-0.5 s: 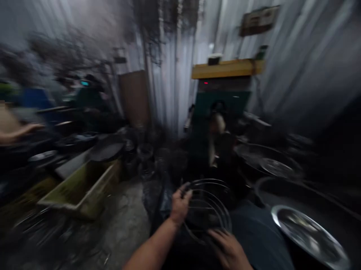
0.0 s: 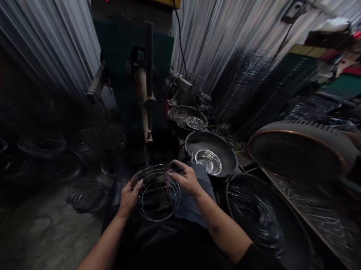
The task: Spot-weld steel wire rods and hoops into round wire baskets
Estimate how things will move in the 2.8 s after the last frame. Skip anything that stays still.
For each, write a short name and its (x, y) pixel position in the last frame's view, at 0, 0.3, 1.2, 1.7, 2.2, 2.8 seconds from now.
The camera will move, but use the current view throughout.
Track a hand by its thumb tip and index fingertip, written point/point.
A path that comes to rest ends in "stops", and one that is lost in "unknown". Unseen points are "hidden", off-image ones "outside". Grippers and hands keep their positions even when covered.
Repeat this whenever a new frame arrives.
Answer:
round wire basket: (158, 193) (155, 191) (155, 180) (136, 197) (132, 228) (152, 190)

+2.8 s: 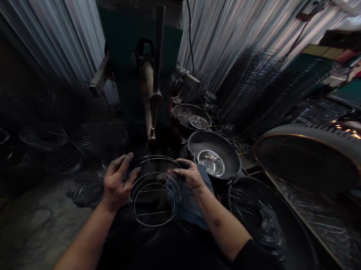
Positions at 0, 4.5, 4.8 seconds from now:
round wire basket: (155, 191) (166, 172) (171, 196)
left hand: (138, 170)/(135, 155) (152, 161)/(149, 160) (154, 162)/(152, 155)
right hand: (174, 171)/(177, 162) (181, 163)/(179, 159) (185, 161)/(180, 155)

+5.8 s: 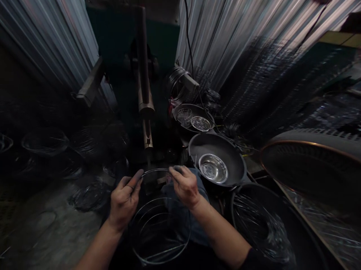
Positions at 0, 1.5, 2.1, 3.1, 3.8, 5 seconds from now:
round wire basket: (160, 218) (154, 201) (155, 200) (143, 203) (154, 213) (151, 201)
left hand: (141, 182)/(142, 170) (131, 148)/(135, 147) (132, 145)/(135, 147) (131, 155)/(135, 150) (146, 179)/(149, 169) (138, 176)/(142, 167)
right hand: (173, 173)/(166, 169) (154, 142)/(153, 143) (156, 139)/(152, 139) (157, 152)/(156, 151) (171, 192)/(172, 186) (170, 173)/(166, 171)

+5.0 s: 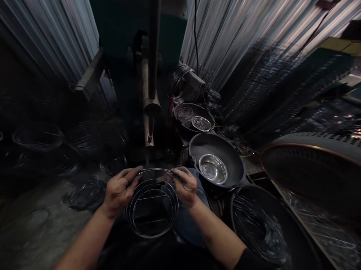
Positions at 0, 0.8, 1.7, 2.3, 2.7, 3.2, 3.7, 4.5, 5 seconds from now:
round wire basket: (153, 203) (153, 201) (155, 196) (155, 196) (154, 194) (156, 192) (157, 192) (158, 187) (157, 185)
left hand: (140, 177)/(144, 167) (141, 172)/(144, 165) (141, 169)/(145, 162) (142, 160)/(145, 156) (140, 144)/(142, 143) (141, 140)/(143, 140) stops
right hand: (173, 174)/(169, 172) (171, 171)/(167, 164) (171, 166)/(166, 161) (168, 157)/(163, 156) (161, 141)/(158, 142) (161, 138)/(159, 138) (161, 138)/(159, 138) (159, 139)/(159, 136) (170, 146)/(172, 144)

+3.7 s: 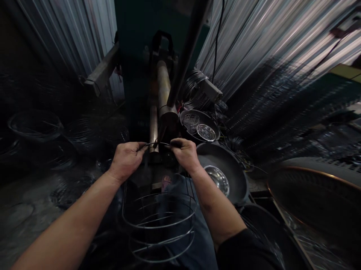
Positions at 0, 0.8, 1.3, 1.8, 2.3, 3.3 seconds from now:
round wire basket: (160, 206) (160, 199) (159, 198) (159, 200) (158, 199) (157, 192)
left hand: (148, 145)/(150, 144) (148, 146)/(149, 143) (147, 146)/(148, 143) (149, 147)/(148, 146) (147, 149)/(146, 152) (148, 147)/(147, 148)
right hand: (169, 145)/(167, 144) (166, 145)/(167, 142) (179, 156)/(180, 152) (181, 156)/(182, 155) (183, 161)/(183, 158) (181, 158)/(182, 157)

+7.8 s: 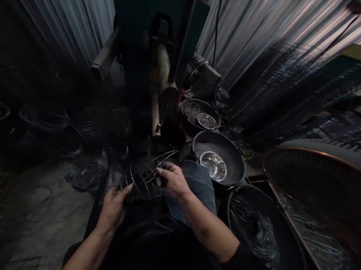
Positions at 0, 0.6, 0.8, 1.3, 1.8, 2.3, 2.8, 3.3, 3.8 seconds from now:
round wire basket: (144, 177) (148, 190) (150, 189) (149, 188) (151, 180) (149, 159) (147, 146) (145, 140) (144, 141)
short steel wire rod: (157, 168) (152, 178) (155, 180) (159, 172) (162, 164) (165, 156) (163, 141) (160, 127) (160, 127)
left hand: (135, 183)/(129, 175) (132, 200)/(141, 173) (145, 197)/(148, 179) (150, 196)/(151, 183) (160, 179)/(157, 170) (155, 162)/(155, 152) (154, 148)/(154, 139) (154, 135)/(153, 130) (154, 130)/(152, 129)
right hand: (157, 169)/(158, 170) (156, 179)/(156, 177) (157, 181)/(157, 181) (216, 197)/(216, 200) (188, 181)/(185, 183) (169, 157)/(167, 160) (165, 143)/(165, 146) (161, 129)/(163, 132) (161, 129)/(162, 130)

